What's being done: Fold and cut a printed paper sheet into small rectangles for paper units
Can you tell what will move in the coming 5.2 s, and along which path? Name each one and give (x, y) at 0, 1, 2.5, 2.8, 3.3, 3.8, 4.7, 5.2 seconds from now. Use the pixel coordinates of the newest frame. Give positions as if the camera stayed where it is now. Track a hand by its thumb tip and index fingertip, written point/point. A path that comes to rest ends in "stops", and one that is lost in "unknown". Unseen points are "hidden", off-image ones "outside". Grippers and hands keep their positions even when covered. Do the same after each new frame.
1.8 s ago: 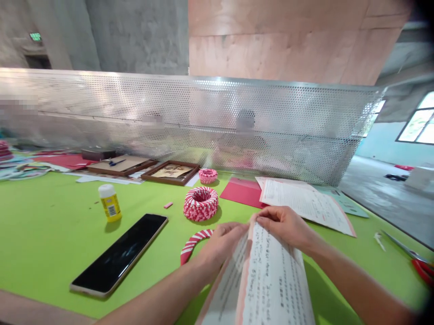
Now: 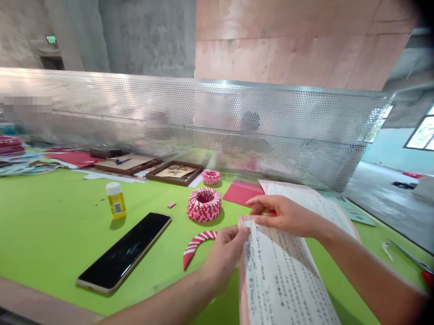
printed paper sheet with pink border: (281, 280) (278, 282) (274, 279) (274, 277) (273, 279) (275, 271) (276, 268) (274, 261)
left hand: (255, 228)/(262, 241) (255, 231)/(254, 238) (247, 221)/(254, 227) (248, 222)/(255, 227) (249, 224)/(254, 229) (258, 233)/(255, 243) (257, 233)/(258, 249) (254, 229)/(255, 241)
right hand: (256, 222)/(246, 208) (247, 220)/(240, 220) (241, 215)/(239, 223) (242, 215)/(242, 222) (245, 206)/(249, 214) (254, 196)/(257, 204) (257, 196)/(261, 204) (257, 191)/(255, 182)

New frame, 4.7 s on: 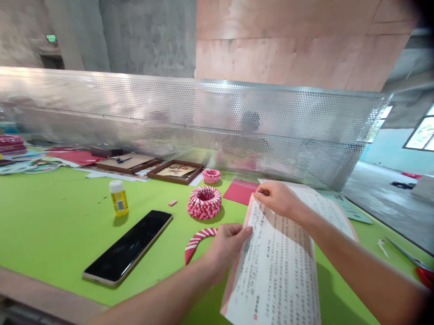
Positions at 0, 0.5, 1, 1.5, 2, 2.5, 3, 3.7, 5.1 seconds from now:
printed paper sheet with pink border: (275, 262) (272, 255) (261, 227) (299, 272) (295, 283) (289, 281) (283, 277) (282, 271) (284, 270)
left hand: (257, 229)/(258, 244) (253, 225)/(255, 236) (240, 207)/(245, 216) (265, 239)/(259, 253) (265, 252)/(257, 258) (261, 247)/(256, 256) (266, 285)/(269, 281) (264, 295)/(263, 281) (265, 294)/(264, 284)
right hand: (257, 194)/(261, 202) (257, 189)/(254, 181) unknown

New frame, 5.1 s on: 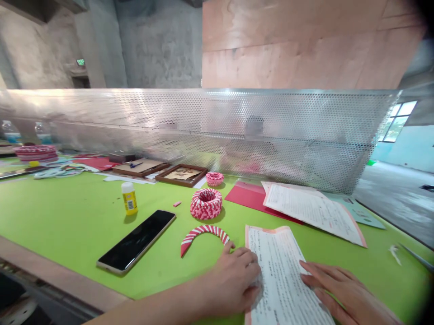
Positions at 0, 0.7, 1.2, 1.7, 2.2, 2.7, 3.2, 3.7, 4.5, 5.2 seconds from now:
printed paper sheet with pink border: (279, 271) (285, 279) (284, 279) (285, 280) (289, 281) (286, 280) (278, 263) (276, 257) (276, 256) (281, 262)
left hand: (257, 291)/(258, 282) (258, 287)/(260, 282) (259, 292)/(264, 281) (257, 287)/(261, 278) (284, 288)/(270, 274) (314, 310)/(319, 299) outside/(319, 302) (310, 317)/(318, 303) (309, 313)/(315, 307) outside/(318, 303)
right hand: (318, 296)/(300, 275) (327, 295)/(312, 272) (325, 296)/(310, 269) (326, 312)/(313, 279) (330, 320)/(313, 280) (329, 317)/(312, 274) (328, 293)/(305, 266) (330, 289)/(303, 262) (319, 285)/(301, 258) (302, 243)/(290, 229)

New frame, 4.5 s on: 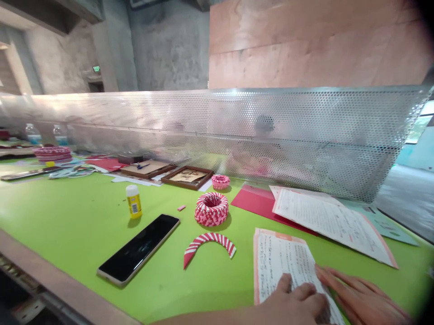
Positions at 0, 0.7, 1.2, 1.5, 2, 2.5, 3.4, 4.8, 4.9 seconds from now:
printed paper sheet with pink border: (288, 271) (295, 280) (296, 280) (292, 284) (304, 315) (303, 316) (303, 317) (294, 244) (297, 248)
left hand: outside outside outside outside (309, 285)/(317, 282) (318, 290)/(324, 278) (316, 290)/(322, 276) (275, 246)/(279, 246) (277, 250)/(281, 254)
right hand: (340, 309)/(318, 276) (319, 258)/(304, 241) (316, 254)/(305, 237) (334, 294)/(315, 266) (337, 298)/(320, 263) outside/(333, 284) outside (328, 248)/(320, 233) (327, 252)/(316, 234)

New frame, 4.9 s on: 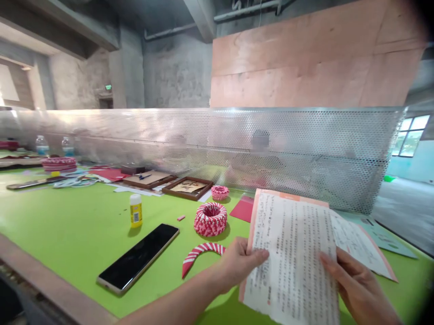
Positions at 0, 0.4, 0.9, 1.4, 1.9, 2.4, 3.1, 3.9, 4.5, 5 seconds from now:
printed paper sheet with pink border: (292, 255) (291, 256) (286, 261) (287, 261) (296, 250) (305, 242) (308, 240) stops
left hand: (271, 255)/(276, 260) (271, 257)/(277, 264) (258, 238)/(265, 249) (252, 232)/(260, 244) (261, 239)/(271, 255) (272, 256)/(263, 279) (272, 259)/(268, 269) (265, 251)/(264, 265) (264, 245)/(262, 259) (263, 246)/(262, 259)
right hand: (320, 258)/(310, 241) (315, 261)/(308, 252) (309, 259)/(301, 254) (311, 258)/(303, 256) (321, 252)/(314, 248) (328, 246)/(324, 240) (328, 247)/(325, 241) (333, 247)/(329, 240) (330, 247)/(326, 242) (330, 246)/(326, 241)

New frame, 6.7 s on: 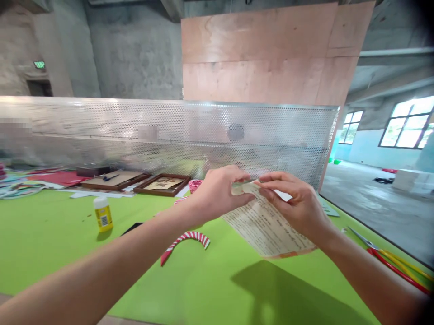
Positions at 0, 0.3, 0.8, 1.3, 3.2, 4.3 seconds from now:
printed paper sheet with pink border: (268, 226) (261, 223) (259, 226) (260, 208) (241, 233) (260, 279)
left hand: (258, 195)/(257, 182) (255, 189)/(260, 196) (252, 186)/(251, 194) (234, 197)/(235, 197) (250, 192)/(246, 197) (220, 219)/(217, 228)
right hand: (266, 192)/(256, 188) (264, 196)/(255, 188) (256, 183)/(249, 182) (267, 165)/(261, 165) (253, 193)/(248, 196) (265, 221)/(263, 228)

